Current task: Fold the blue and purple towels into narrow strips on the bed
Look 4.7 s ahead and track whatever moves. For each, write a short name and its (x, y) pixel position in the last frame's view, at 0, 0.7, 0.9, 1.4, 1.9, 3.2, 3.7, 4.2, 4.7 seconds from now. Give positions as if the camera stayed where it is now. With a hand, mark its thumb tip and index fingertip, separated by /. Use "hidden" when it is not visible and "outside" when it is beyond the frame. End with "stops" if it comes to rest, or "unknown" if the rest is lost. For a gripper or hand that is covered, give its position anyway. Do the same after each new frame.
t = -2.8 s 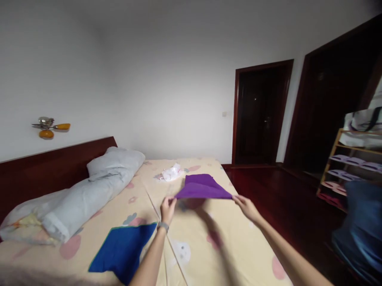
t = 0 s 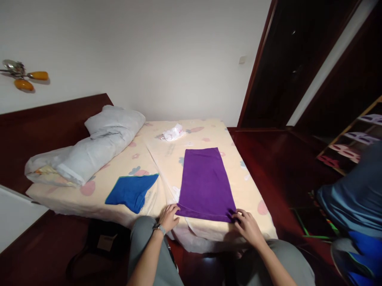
purple towel: (205, 184) (204, 180) (205, 180) (205, 178) (205, 180) (205, 174) (205, 175) (205, 175) (205, 182)
left hand: (178, 216)/(181, 209) (181, 206)/(180, 202) (179, 201)/(180, 202) (180, 195)/(180, 196) (180, 200)/(179, 201) (181, 195)/(183, 193) (182, 190)/(182, 193) (182, 190)/(181, 192) (178, 201)/(179, 196)
right hand: (237, 222)/(232, 217) (235, 209)/(233, 209) (234, 207)/(233, 207) (235, 204)/(234, 202) (232, 205)/(231, 204) (233, 202)/(232, 204) (231, 194)/(231, 196) (230, 193)/(233, 196) (235, 205)/(236, 204)

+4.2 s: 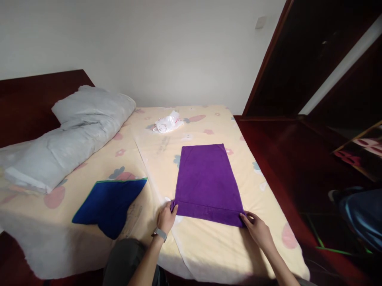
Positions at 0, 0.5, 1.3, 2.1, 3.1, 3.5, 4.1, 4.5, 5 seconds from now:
purple towel: (207, 184) (207, 195) (207, 187) (207, 185) (207, 189) (207, 186) (207, 182) (206, 192) (207, 192)
left hand: (175, 205)/(175, 205) (169, 223)/(171, 215) (171, 218)/(176, 214) (176, 205)/(172, 203) (173, 210)/(173, 212) (173, 215)/(180, 208) (177, 202)/(177, 202) (176, 207)/(172, 214) (177, 206)/(172, 210)
right hand: (241, 212)/(243, 213) (250, 233)/(250, 230) (246, 222)/(244, 221) (244, 215)/(244, 215) (247, 226)/(247, 219) (248, 219)/(245, 214) (240, 209)/(240, 207) (246, 216)/(247, 221) (243, 212)/(246, 217)

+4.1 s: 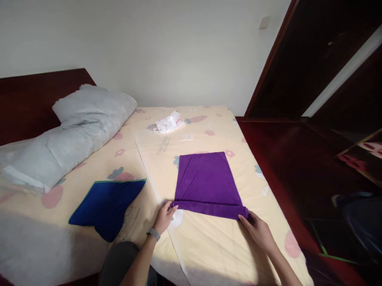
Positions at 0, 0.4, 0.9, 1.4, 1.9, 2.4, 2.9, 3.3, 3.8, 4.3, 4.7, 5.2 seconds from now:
purple towel: (208, 185) (207, 196) (207, 195) (207, 200) (206, 192) (207, 195) (206, 194) (208, 208) (209, 200) (208, 200) (207, 201) (206, 206)
left hand: (176, 205)/(176, 205) (175, 211)/(171, 218) (176, 209)/(171, 214) (170, 224)/(178, 216) (174, 211)/(177, 207) (175, 206)/(174, 205) (177, 206)/(171, 214) (170, 217)/(171, 211) (175, 211)/(178, 206) (173, 203)/(171, 208) (175, 203)/(172, 212) (167, 222)/(178, 211)
right hand: (241, 214)/(241, 212) (247, 222)/(248, 227) (244, 217)/(247, 223) (246, 234)/(246, 227) (246, 219)/(244, 217) (245, 213)/(243, 213) (242, 212)/(243, 212) (247, 236)/(246, 226) (248, 221)/(245, 221) (247, 215)/(247, 211) (242, 215)/(241, 208) (241, 237)/(236, 224)

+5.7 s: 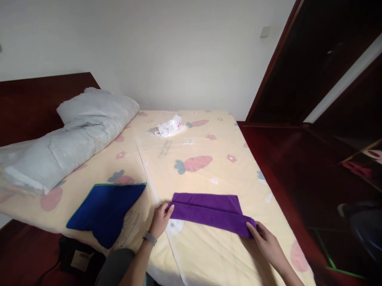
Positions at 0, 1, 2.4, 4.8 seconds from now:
purple towel: (208, 212) (209, 216) (209, 202) hidden
blue towel with green trim: (106, 211) (106, 211) (106, 211) (99, 215)
left hand: (173, 205)/(172, 212) (174, 216)/(179, 210) (178, 197)/(172, 204) (109, 241)/(111, 233)
right hand: (246, 223)/(246, 227) (245, 231)/(241, 221) (238, 204)/(238, 206) unknown

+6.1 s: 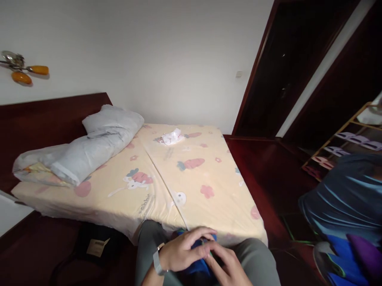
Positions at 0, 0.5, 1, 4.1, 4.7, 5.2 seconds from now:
blue towel with green trim: (199, 259) (187, 262) (209, 255) (203, 155) (204, 165) (203, 187)
left hand: (207, 251)/(214, 234) (179, 237)/(175, 246) (213, 270)/(212, 231) (175, 91)/(171, 95) (180, 177)/(180, 176) (172, 213)/(175, 210)

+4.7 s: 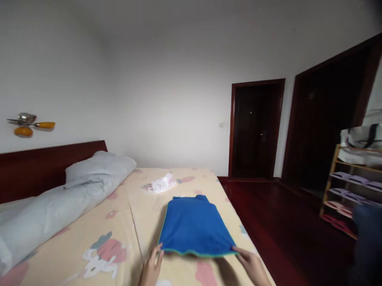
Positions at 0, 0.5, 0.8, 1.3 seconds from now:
blue towel with green trim: (195, 226) (197, 265) (197, 269) (198, 261)
left hand: (163, 248)/(165, 245) outside outside outside
right hand: (234, 247)/(232, 245) outside outside outside

